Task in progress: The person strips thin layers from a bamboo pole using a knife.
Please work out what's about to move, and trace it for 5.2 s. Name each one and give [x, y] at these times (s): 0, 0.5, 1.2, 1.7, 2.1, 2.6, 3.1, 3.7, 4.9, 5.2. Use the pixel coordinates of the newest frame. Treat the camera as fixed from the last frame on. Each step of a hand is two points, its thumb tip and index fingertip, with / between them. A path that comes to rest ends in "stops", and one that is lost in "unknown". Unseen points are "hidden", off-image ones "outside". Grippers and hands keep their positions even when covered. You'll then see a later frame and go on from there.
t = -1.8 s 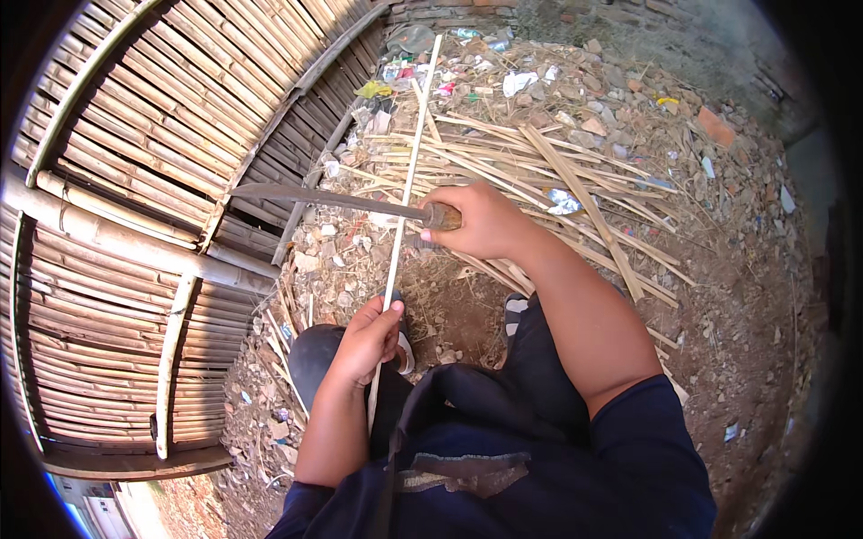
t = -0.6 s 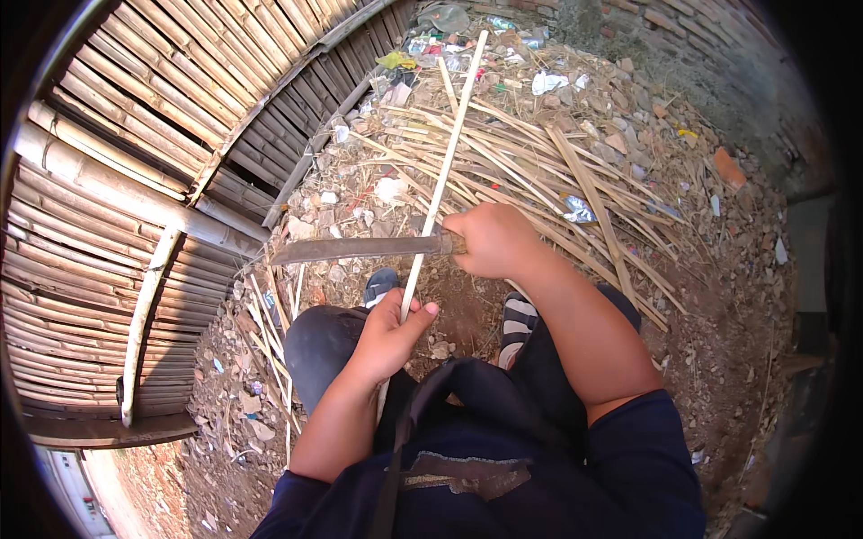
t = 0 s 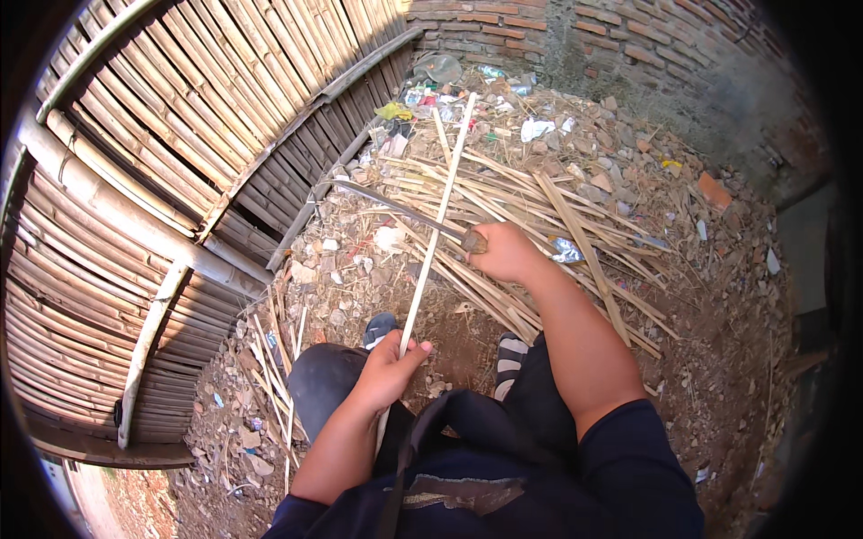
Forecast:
long thin bamboo strip: [427, 261] [427, 272] [423, 277] [414, 274] [425, 269] [413, 278] [428, 277] [433, 270] [412, 283] [414, 283]
long knife with wooden handle: [411, 214] [378, 283] [384, 257] [378, 251] [386, 247] [403, 196] [397, 182] [392, 281] [374, 258] [376, 256]
left hand: [428, 343]/[417, 351] [429, 346]/[415, 351] [429, 344]/[413, 349] [426, 346]/[409, 352] [429, 349]/[412, 356] [397, 369]/[397, 378] [406, 356]/[409, 364] [428, 349]/[418, 351] [422, 348]/[407, 345] [423, 345]/[407, 347]
right hand: [470, 264]/[467, 252] [458, 288]/[458, 278] [459, 283]/[457, 272] [456, 279]/[453, 270] [468, 266]/[467, 256] [463, 252]/[469, 232] [432, 269]/[435, 266] [469, 293]/[473, 276] [461, 282]/[458, 269] [457, 280]/[454, 266]

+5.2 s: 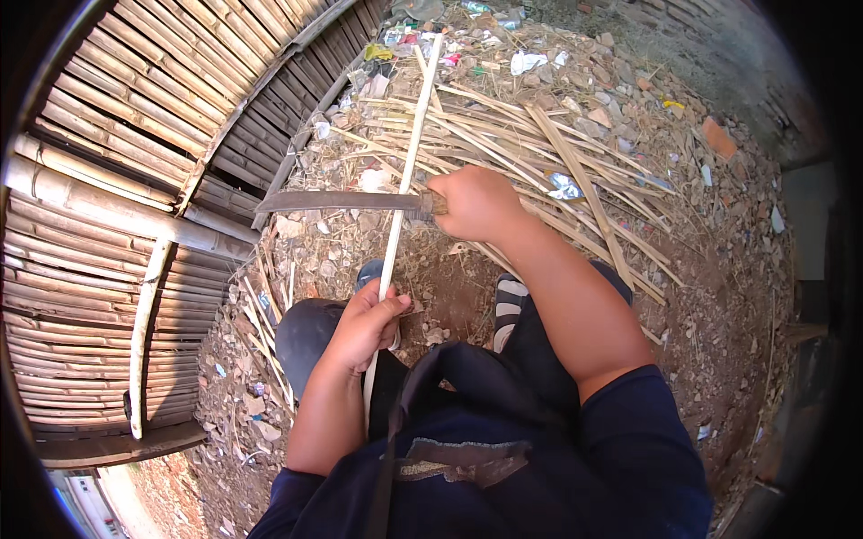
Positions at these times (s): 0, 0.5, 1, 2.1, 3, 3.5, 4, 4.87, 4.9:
long thin bamboo strip: [396, 226] [404, 229] [408, 227] [411, 219] [418, 236] [409, 233] [421, 227] [439, 212] [443, 214]
long knife with wooden handle: [355, 201] [360, 225] [389, 135] [377, 185] [376, 204] [376, 173] [396, 130] [411, 108] [414, 108]
left hand: [411, 295]/[394, 298] [416, 303]/[399, 303] [408, 304]/[394, 308] [405, 286]/[407, 310] [406, 288]/[406, 306] [405, 281]/[407, 300] [408, 285]/[415, 307] [424, 299]/[423, 312] [427, 302]/[425, 314]
right hand: [446, 221]/[442, 205] [461, 219]/[458, 205] [467, 192]/[471, 180] [462, 209]/[463, 191] [466, 225]/[460, 214] [454, 203]/[459, 194] [478, 178]/[478, 166] [467, 182]/[472, 156] [467, 181]/[472, 156]

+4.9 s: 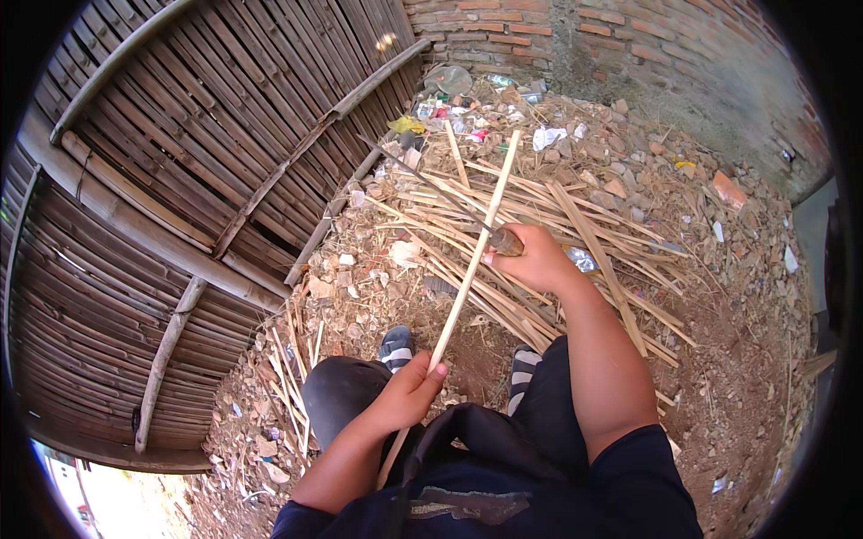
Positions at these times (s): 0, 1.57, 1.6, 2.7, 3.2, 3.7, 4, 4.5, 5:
long thin bamboo strip: [464, 290] [459, 303] [459, 304] [442, 290] [436, 287] [445, 296] [449, 297] [442, 298] [448, 291]
long knife with wooden handle: [442, 193] [463, 244] [463, 245] [399, 295] [411, 253] [410, 279] [414, 286] [401, 293] [409, 293]
left hand: [445, 367]/[442, 378] [453, 342]/[461, 353] [453, 342]/[462, 353] [433, 338]/[434, 359] [438, 342]/[433, 361] [439, 341]/[438, 361] [442, 339]/[442, 359] [436, 338]/[437, 358] [441, 333]/[442, 353]
right hand: [486, 261]/[492, 237] [481, 284]/[489, 269] [481, 285]/[489, 270] [474, 307]/[479, 292] [485, 286]/[486, 271] [484, 295]/[488, 281] [483, 302]/[486, 286] [474, 308]/[482, 293] [481, 308]/[483, 292]

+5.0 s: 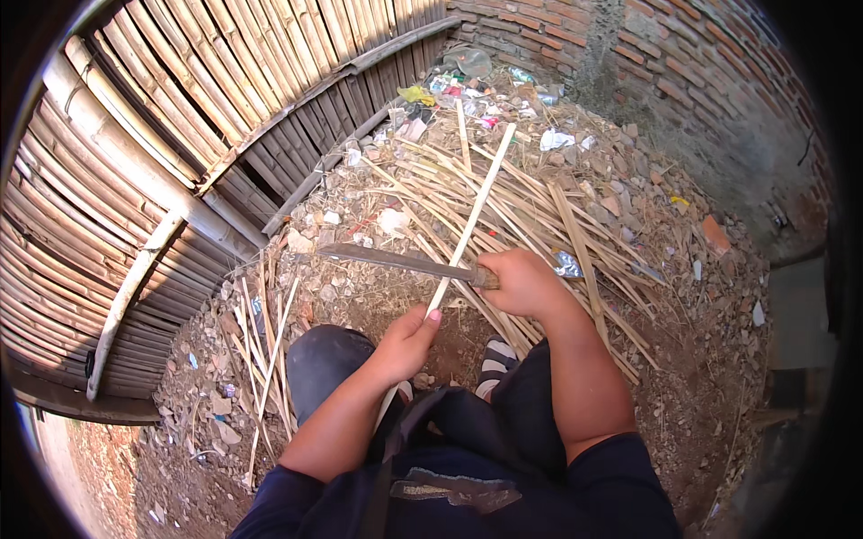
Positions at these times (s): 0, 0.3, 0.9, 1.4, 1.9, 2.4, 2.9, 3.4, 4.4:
long thin bamboo strip: [450, 269] [440, 274] [453, 275] [441, 278] [400, 246] [448, 265] [444, 275] [435, 274] [443, 276]
long knife with wooden handle: [410, 264] [401, 256] [451, 185] [410, 227] [462, 172] [432, 230] [415, 255] [410, 233] [404, 218]
left hand: [437, 311]/[433, 332] [432, 315]/[428, 331] [434, 319]/[432, 339] [427, 315]/[425, 334] [395, 297]/[397, 313] [429, 306]/[433, 324] [444, 331]/[432, 333] [443, 330]/[425, 331] [437, 334]/[424, 335]
right hand: [481, 293]/[485, 277] [477, 285]/[479, 272] [496, 252]/[502, 241] [483, 261]/[484, 248] [498, 242]/[510, 239] [502, 269]/[507, 257] [488, 276]/[491, 262] [481, 272]/[480, 262] [482, 256]/[484, 245]

